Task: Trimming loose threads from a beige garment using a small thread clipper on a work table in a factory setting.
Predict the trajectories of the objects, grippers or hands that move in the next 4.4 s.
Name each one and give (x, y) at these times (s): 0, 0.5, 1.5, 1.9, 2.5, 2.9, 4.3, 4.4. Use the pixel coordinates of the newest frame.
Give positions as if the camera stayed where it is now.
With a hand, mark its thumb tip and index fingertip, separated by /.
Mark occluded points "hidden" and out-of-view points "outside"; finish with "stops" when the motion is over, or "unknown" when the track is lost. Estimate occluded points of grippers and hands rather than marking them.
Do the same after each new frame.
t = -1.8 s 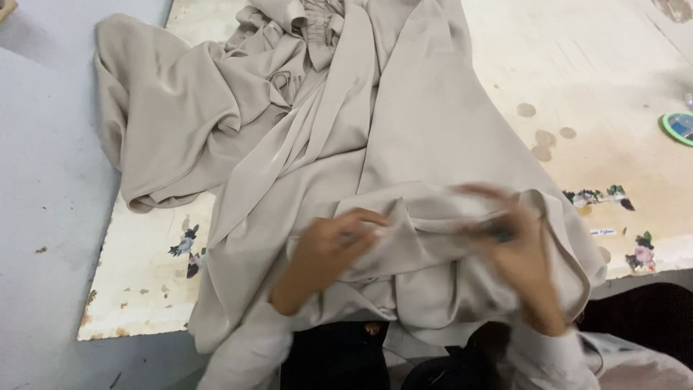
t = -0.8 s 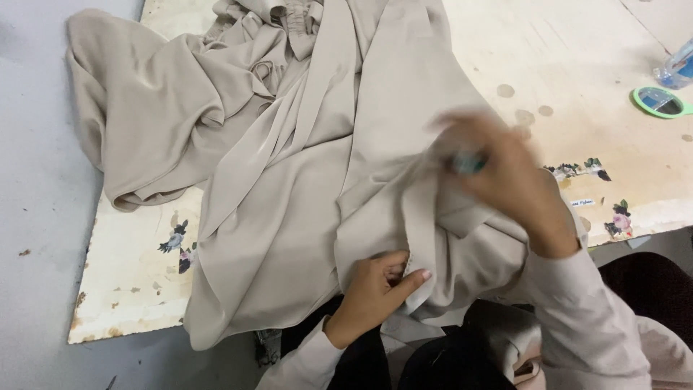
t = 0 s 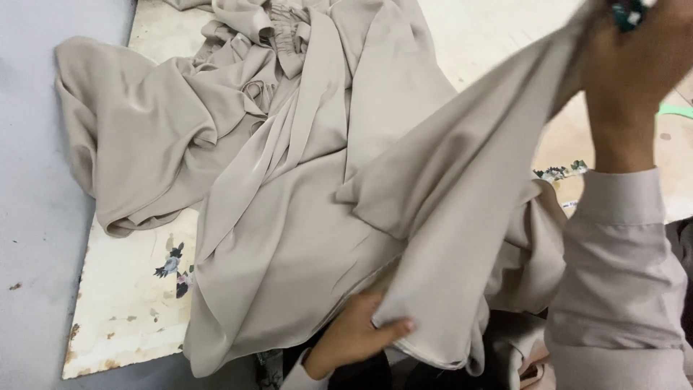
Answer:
beige garment with elastic waistband: (444, 217) (444, 217) (429, 235) (432, 243) (424, 311) (370, 346) (411, 320) (411, 322)
teal thread clipper: (627, 16) (572, 84) (484, 193) (458, 157) (460, 315) (466, 279) (454, 291) (450, 292)
left hand: (412, 322)/(412, 304) (346, 287)/(342, 270) (388, 348)/(401, 338) (346, 360)/(360, 333) (388, 336)/(392, 338) (252, 279)/(232, 239) (406, 278)/(388, 285) (407, 281)/(386, 288)

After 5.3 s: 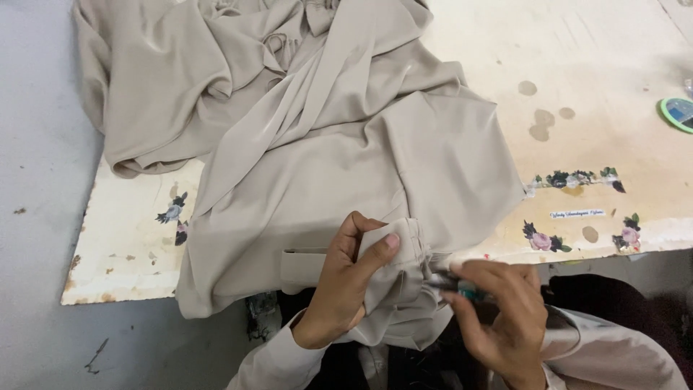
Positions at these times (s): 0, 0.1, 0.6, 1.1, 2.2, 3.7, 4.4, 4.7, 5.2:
beige garment with elastic waistband: (398, 292) (400, 295) (403, 292) (400, 285) (405, 289) (456, 278) (425, 273) (417, 281) (415, 286)
teal thread clipper: (457, 286) (451, 278) (438, 277) hidden (451, 271) (578, 290) (511, 262) (467, 294) (462, 274)
left hand: (393, 239)/(381, 239) (396, 240)/(383, 239) (401, 243)/(385, 242) (405, 256)/(387, 254) (397, 255)/(386, 250) (412, 301)/(395, 271) (409, 276)/(388, 261) (429, 288)/(411, 274) (416, 284)/(395, 270)
right hand: (443, 296)/(456, 276) (442, 280)/(452, 267) (441, 279)/(442, 268) (432, 286)/(424, 271) (439, 278)/(444, 260) (521, 293)/(521, 284) (475, 268)/(501, 235) (457, 264)/(440, 260) (447, 282)/(449, 260)

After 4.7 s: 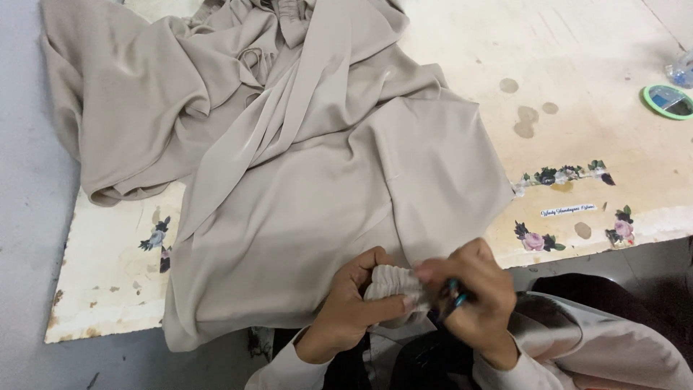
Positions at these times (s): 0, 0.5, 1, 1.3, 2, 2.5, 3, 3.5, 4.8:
teal thread clipper: (448, 302) (443, 282) (448, 327) (468, 319) (433, 280) (426, 291) (454, 331) (429, 343) (444, 288)
left hand: (412, 299)/(393, 286) (398, 296)/(377, 283) (409, 306)/(382, 295) (399, 298)/(375, 285) (396, 286)/(374, 275) (388, 278)/(370, 270) (371, 279)/(373, 266) (371, 275)/(363, 263) (361, 262)/(364, 247)
right hand: (437, 272)/(419, 270) (428, 291)/(430, 268) (425, 291)/(423, 275) (438, 305)/(435, 317) (431, 280)/(432, 274) (432, 294)/(435, 282) (453, 279)/(446, 276) (416, 336)/(413, 306) (411, 292)/(415, 260)

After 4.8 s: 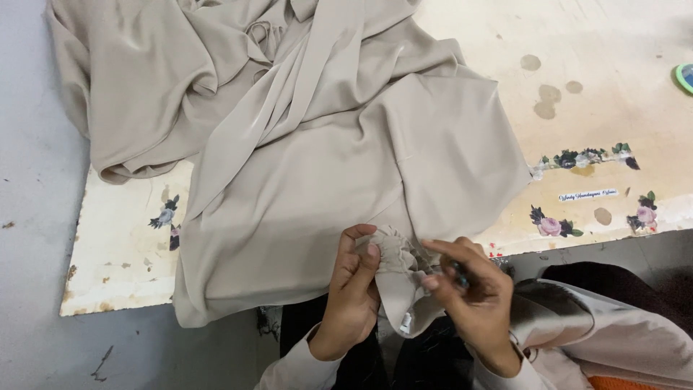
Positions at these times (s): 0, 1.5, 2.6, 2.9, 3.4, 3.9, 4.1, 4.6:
beige garment with elastic waistband: (401, 282) (416, 275) (407, 277) (408, 285) (397, 283) (397, 285) (396, 285) (402, 287)
teal thread clipper: (458, 274) (485, 267) (459, 245) (458, 300) (520, 343) (441, 262) (431, 270) (479, 283)
left hand: (372, 246)/(375, 231) (417, 288)/(357, 212) (412, 297)/(393, 242) (412, 275)/(412, 242) (381, 249)/(373, 225) (394, 259)/(387, 222) (397, 260)/(389, 223) (394, 254)/(386, 219)
right hand: (423, 277)/(429, 245) (455, 241)/(447, 247) (419, 233)/(429, 202) (466, 282)/(437, 263) (475, 330)/(469, 326) (440, 263)/(440, 252) (434, 270)/(433, 257) (440, 292)/(451, 260)

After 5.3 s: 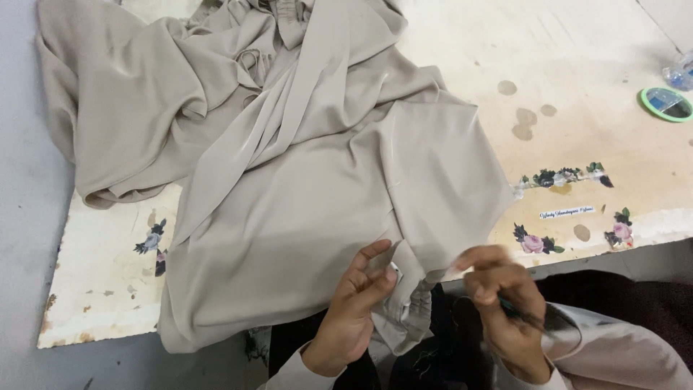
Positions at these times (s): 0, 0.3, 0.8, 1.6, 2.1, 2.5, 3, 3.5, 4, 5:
beige garment with elastic waistband: (403, 303) (386, 306) (396, 298) (388, 294) (392, 300) (392, 300) (389, 299) (394, 298) (408, 303) (395, 316)
teal thread clipper: (514, 312) (648, 282) (442, 286) (431, 349) (418, 299) (442, 302) (451, 289) (453, 268) (522, 276) (453, 282)
left hand: (391, 272)/(386, 243) (368, 273)/(353, 236) (396, 294)/(349, 233) (375, 273)/(329, 222) (379, 280)/(338, 222) (375, 274)/(343, 221) (370, 270)/(339, 219) (406, 320)/(386, 254) (365, 312)/(353, 284) (362, 270)/(359, 298)
right hand: (476, 287)/(479, 295) (628, 235)/(622, 243) (426, 302)/(432, 265) (418, 339)/(407, 331) (409, 306)/(412, 289) (423, 298)/(430, 282) (423, 283)/(423, 285) (425, 276)/(414, 266) (479, 309)/(483, 255) (436, 289)/(443, 271)

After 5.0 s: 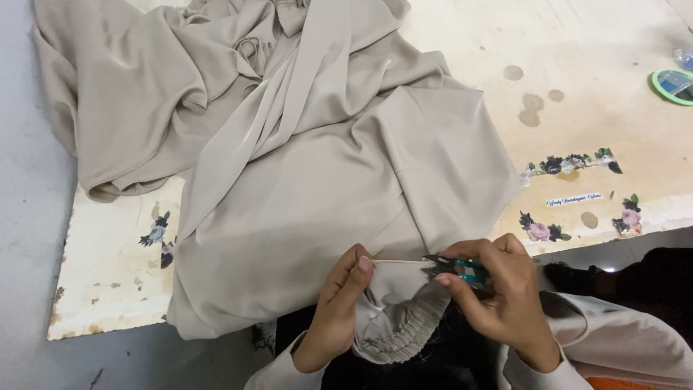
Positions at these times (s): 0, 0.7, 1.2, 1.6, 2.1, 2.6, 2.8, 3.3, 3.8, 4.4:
beige garment with elastic waistband: (398, 303) (393, 308) (394, 306) (444, 281) (412, 284) (412, 303) (397, 302) (401, 307) (407, 309) (396, 313)
teal thread clipper: (457, 270) (444, 272) (456, 275) (570, 269) (559, 280) (488, 283) (472, 280) (476, 275) (487, 270) (571, 273)
left hand: (365, 258)/(362, 286) (366, 262)/(368, 286) (370, 273)/(383, 285) (397, 309)/(388, 283) (318, 252)/(339, 256) (396, 298)/(393, 287) (364, 288)/(374, 281) (370, 276)/(386, 280) (426, 317)/(394, 294) (408, 310)/(369, 296)
right hand: (440, 276)/(447, 259) (427, 272)/(441, 261) (419, 293)/(433, 261) (561, 244)/(543, 230) (540, 284)/(528, 261) (458, 283)/(449, 258) (439, 279)/(431, 271) (433, 274)/(427, 268) (453, 270)/(453, 276) (565, 250)/(551, 238)

